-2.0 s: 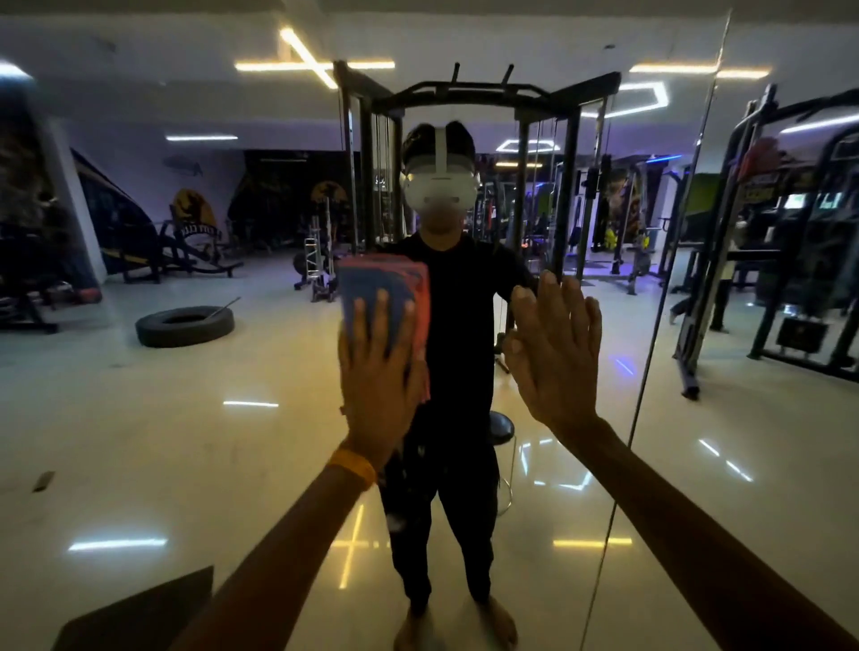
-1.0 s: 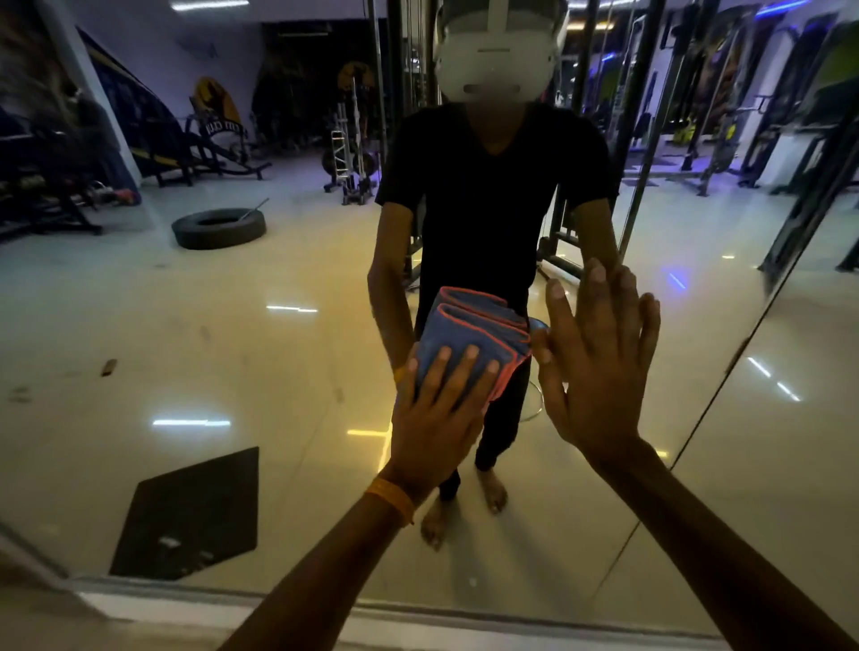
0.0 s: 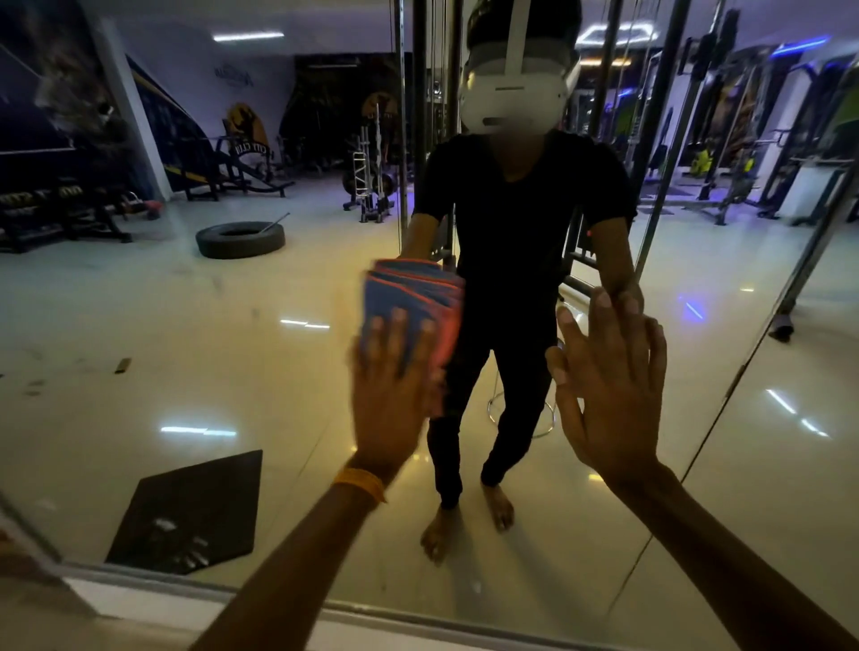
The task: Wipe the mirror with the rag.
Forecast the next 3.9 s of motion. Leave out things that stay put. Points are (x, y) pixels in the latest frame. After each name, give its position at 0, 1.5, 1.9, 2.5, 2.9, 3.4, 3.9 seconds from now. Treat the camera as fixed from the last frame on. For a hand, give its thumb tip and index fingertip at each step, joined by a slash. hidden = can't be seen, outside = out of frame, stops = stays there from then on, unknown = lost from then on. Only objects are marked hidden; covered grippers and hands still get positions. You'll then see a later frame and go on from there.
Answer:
blue rag with orange trim: (409, 322) (321, 375) (276, 359) (414, 290) (391, 263) (413, 272) (450, 327)
left hand: (433, 365)/(413, 318) (360, 402)/(332, 365) (320, 383)/(283, 349) (420, 350)/(421, 293) (433, 313)/(411, 254) (474, 305)/(427, 258) (479, 317)/(405, 314)
right hand: (560, 355)/(578, 307) (523, 365)/(547, 323) (516, 363)/(543, 322) (524, 286)/(546, 229) (535, 308)/(544, 238) (565, 285)/(577, 214) (564, 294)/(570, 226)

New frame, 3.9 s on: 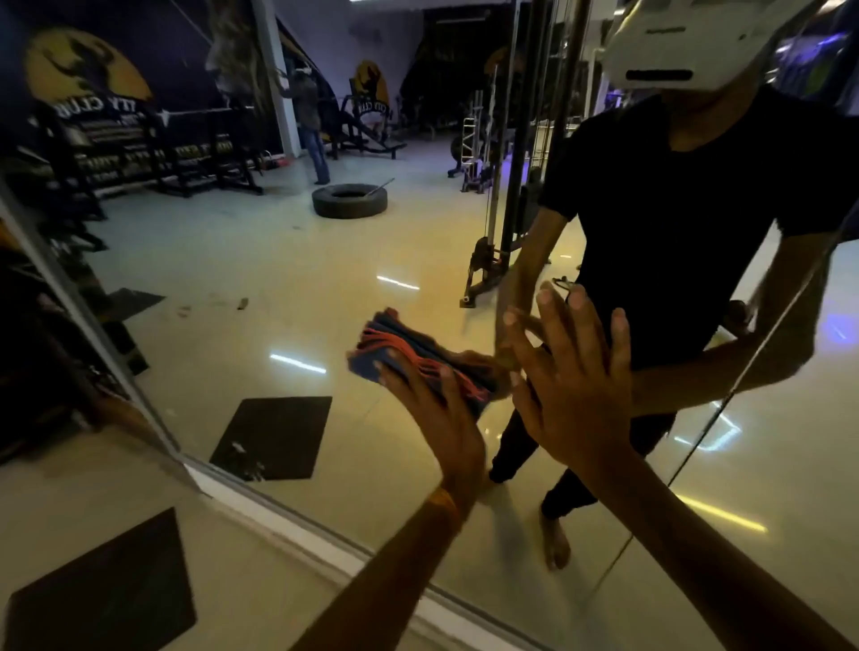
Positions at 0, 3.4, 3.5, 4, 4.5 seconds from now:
blue rag with orange trim: (416, 369) (306, 358) (279, 338) (297, 311) (264, 298)
left hand: (441, 366)/(383, 352) (324, 353)/(283, 347) (297, 327)/(257, 321) (330, 318)/(280, 288) (279, 299)/(234, 280)
right hand: (516, 361)/(524, 306) (396, 349)/(397, 299) (395, 351)/(395, 301) (387, 336)/(388, 286) (365, 289)/(358, 237)

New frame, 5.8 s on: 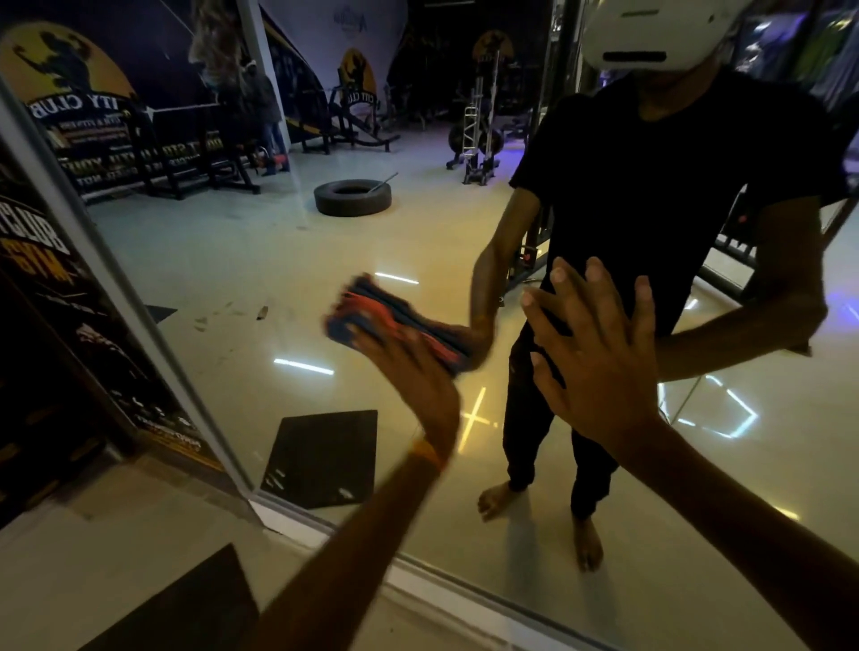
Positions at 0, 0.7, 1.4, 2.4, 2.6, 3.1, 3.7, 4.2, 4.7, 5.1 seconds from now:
blue rag with orange trim: (389, 332) (261, 246) (271, 185) (276, 248) (376, 321) (434, 380) (336, 353) (325, 350) (283, 327) (293, 322)
left hand: (413, 337)/(367, 322) (273, 238)/(237, 226) (285, 174)/(240, 160) (294, 236)/(254, 228) (418, 328)/(357, 298) (453, 383)/(404, 366) (344, 348)/(305, 340) (334, 345)/(299, 336) (293, 320)/(260, 312) (309, 323)/(269, 311)
right hand: (538, 340)/(541, 283) (507, 276)/(511, 208) (498, 255)/(492, 183) (479, 263)/(475, 196) (483, 285)/(477, 223) (488, 323)/(481, 260) (488, 345)/(485, 294) (438, 338)/(431, 286) (415, 323)/(406, 271) (376, 294)/(366, 243)

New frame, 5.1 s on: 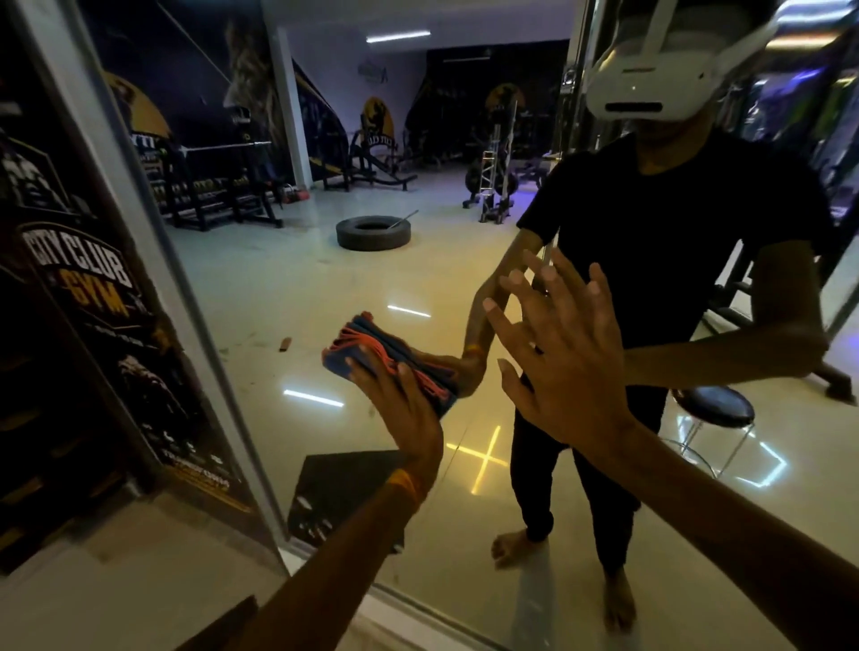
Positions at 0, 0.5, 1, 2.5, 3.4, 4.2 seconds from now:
blue rag with orange trim: (387, 366) (376, 311) (376, 302) (377, 418) (273, 283) (322, 261)
left hand: (405, 368)/(361, 354) (407, 313)/(359, 283) (405, 310)/(358, 277) (379, 404)/(344, 406) (279, 285)/(254, 270) (358, 289)/(332, 242)
right hand: (504, 344)/(498, 289) (499, 302)/(497, 242) (495, 304)/(492, 244) (525, 356)/(525, 300) (476, 336)/(471, 284) (402, 248)/(400, 189)

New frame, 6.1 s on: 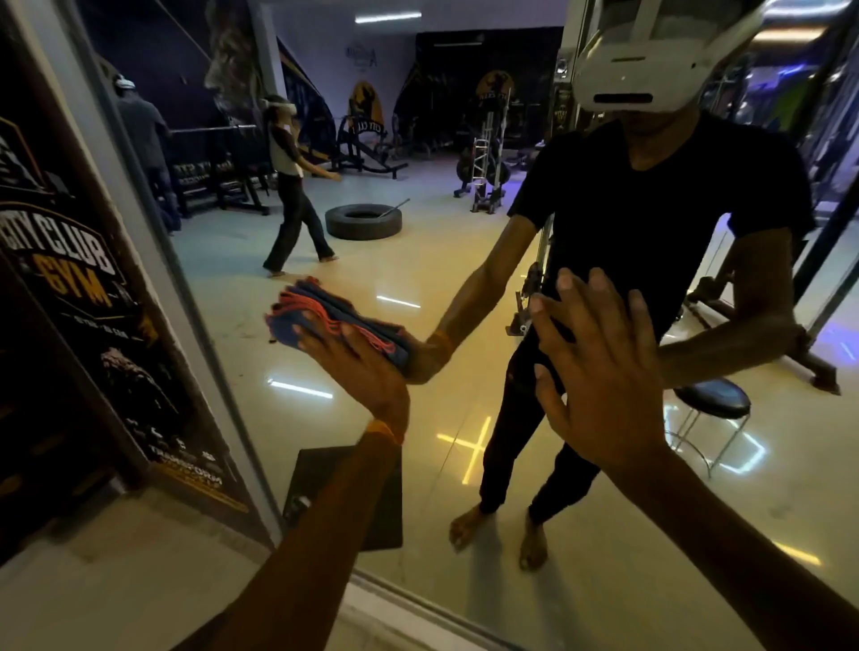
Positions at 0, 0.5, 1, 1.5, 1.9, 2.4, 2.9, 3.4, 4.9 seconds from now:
blue rag with orange trim: hidden (339, 294) (376, 301) (387, 321) (338, 289) (255, 171) (175, 79) (149, 83) (416, 310)
right hand: (545, 355)/(552, 294) (604, 364)/(610, 304) (642, 373)/(657, 310) (661, 392)/(687, 331) (577, 349)/(590, 289) (486, 254)/(499, 186) (415, 175)/(415, 95) (405, 135)/(409, 49) (517, 345)/(532, 298)

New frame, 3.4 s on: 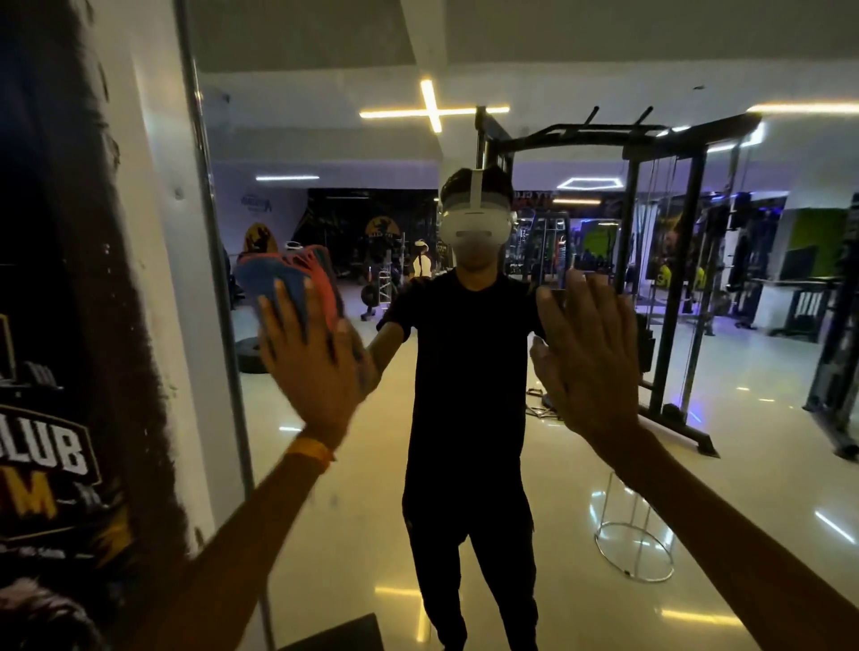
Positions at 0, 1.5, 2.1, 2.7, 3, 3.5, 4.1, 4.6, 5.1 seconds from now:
blue rag with orange trim: (295, 298) (541, 468) (560, 531) (338, 519) (438, 531) (347, 473) (270, 415) (327, 600) outside
left hand: (336, 315)/(298, 281) (570, 502)/(555, 465) (569, 575)/(576, 541) (370, 541)/(341, 507) (459, 581)/(449, 536) (375, 516)/(354, 471) (278, 438)/(270, 401) (314, 602)/(330, 587) outside
right hand: (544, 335)/(557, 285) (638, 486)/(644, 444) (635, 519)/(660, 482) (556, 548)/(565, 506) (520, 543)/(526, 499) (440, 466)/(447, 419) (408, 484)/(414, 436) (382, 601)/(375, 579) outside

